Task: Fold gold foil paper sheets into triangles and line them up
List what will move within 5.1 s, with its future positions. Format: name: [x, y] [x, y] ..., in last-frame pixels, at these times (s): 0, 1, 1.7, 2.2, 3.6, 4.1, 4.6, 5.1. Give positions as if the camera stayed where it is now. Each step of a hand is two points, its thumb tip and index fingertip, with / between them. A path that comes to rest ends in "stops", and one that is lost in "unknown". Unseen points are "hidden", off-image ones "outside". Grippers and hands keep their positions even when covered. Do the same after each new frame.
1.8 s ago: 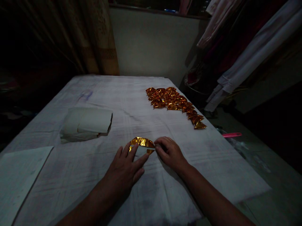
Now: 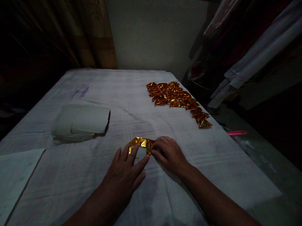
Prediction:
left hand: [142, 170]/[149, 156] [131, 157]/[137, 149] [126, 153]/[128, 152] [126, 152]/[127, 152] [130, 146]/[129, 148] [130, 149]/[132, 149] [134, 161]/[139, 147] [135, 158]/[137, 144]
right hand: [152, 151]/[152, 150] [148, 156]/[145, 152] [150, 153]/[149, 154] [151, 150]/[149, 152] [152, 144]/[151, 145] [154, 144]/[151, 144] [140, 158]/[137, 142] [148, 156]/[149, 140]

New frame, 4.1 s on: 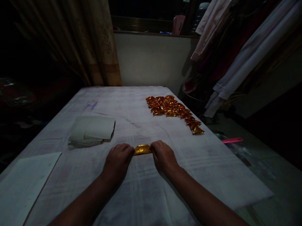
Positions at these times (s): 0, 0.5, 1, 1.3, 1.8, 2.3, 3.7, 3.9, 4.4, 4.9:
gold foil paper folded into a triangle: [142, 149] [139, 150] [142, 151] [147, 149] [145, 150] [143, 145] [143, 137] [144, 136] [145, 135] [146, 135]
left hand: [133, 152]/[134, 153] [136, 163]/[140, 151] [136, 160]/[138, 149] [146, 165]/[148, 151] [136, 154]/[138, 153] [133, 144]/[133, 147] [136, 136]/[135, 141] [135, 135]/[135, 140] [136, 135]/[136, 139] [137, 137]/[137, 134]
right hand: [154, 149]/[151, 149] [141, 161]/[138, 147] [148, 160]/[149, 145] [149, 159]/[148, 145] [151, 155]/[147, 145] [151, 143]/[149, 147] [151, 134]/[146, 136] [153, 136]/[151, 138] [154, 136]/[151, 137] [154, 136]/[150, 134]

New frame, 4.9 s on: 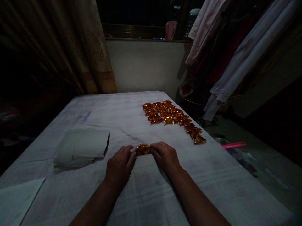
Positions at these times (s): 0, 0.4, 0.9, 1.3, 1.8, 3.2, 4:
gold foil paper folded into a triangle: [143, 149] [142, 152] [143, 151] [143, 151] [170, 129] [173, 128] [173, 128]
left hand: [133, 152]/[134, 148] [135, 154]/[136, 154] [133, 153]/[135, 153] [134, 152]/[135, 153] [134, 153]/[135, 152] [125, 158]/[128, 160] [95, 155]/[95, 148]
right hand: [152, 149]/[148, 147] [151, 149]/[148, 149] [152, 149]/[147, 148] [152, 149]/[148, 148] [179, 126]/[178, 125] [149, 147]/[147, 147] [150, 147]/[146, 147]

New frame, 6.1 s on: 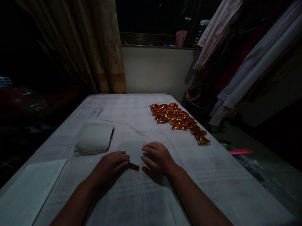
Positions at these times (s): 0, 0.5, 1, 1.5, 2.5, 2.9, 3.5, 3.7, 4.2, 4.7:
gold foil sheet with pale backing: [132, 154] [137, 161] [136, 156] [137, 156] [139, 157] stops
left hand: [128, 162]/[130, 163] [133, 163]/[136, 164] [131, 157]/[130, 153] [128, 154]/[129, 154] [129, 152]/[128, 154] [129, 153]/[128, 155] [128, 153]/[127, 149] [128, 153]/[127, 149] [128, 152]/[129, 148] [129, 152]/[130, 151]
right hand: [143, 158]/[141, 151] [144, 161]/[140, 164] [145, 150]/[142, 151] [144, 149]/[141, 146] [145, 150]/[143, 143] [145, 152]/[142, 142] [146, 151]/[142, 149] [146, 151]/[142, 150] [147, 152]/[142, 149] [147, 150]/[144, 147]

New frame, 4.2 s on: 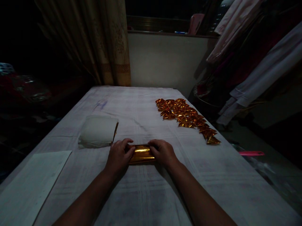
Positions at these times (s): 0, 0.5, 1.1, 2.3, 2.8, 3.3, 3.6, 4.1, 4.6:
left hand: [133, 147]/[133, 143] [133, 147]/[134, 147] [133, 148]/[135, 148] [140, 157]/[136, 149] [132, 160]/[132, 149] [131, 161]/[133, 149] [136, 163]/[137, 150] [151, 167]/[153, 153] [140, 181]/[143, 162]
right hand: [151, 148]/[147, 144] [152, 146]/[149, 143] [147, 146]/[142, 144] [155, 178]/[149, 167] [156, 177]/[150, 168] [153, 166]/[148, 156] [142, 162]/[141, 147] [153, 158]/[151, 145] [155, 158]/[153, 144]

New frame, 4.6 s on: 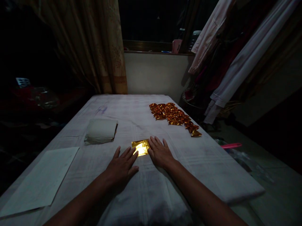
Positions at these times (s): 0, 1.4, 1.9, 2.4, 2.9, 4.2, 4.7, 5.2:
left hand: [138, 167]/[140, 153] [140, 155]/[139, 143] [139, 155]/[140, 156] [136, 155]/[138, 159] [136, 149]/[135, 153] [149, 161]/[151, 151] [150, 164]/[150, 151] [149, 165]/[149, 151]
right hand: [149, 149]/[148, 140] [153, 162]/[151, 150] [152, 154]/[153, 152] [149, 153]/[147, 153] [153, 147]/[153, 149] [152, 146]/[154, 149] [152, 146]/[154, 149] [152, 146]/[152, 145]

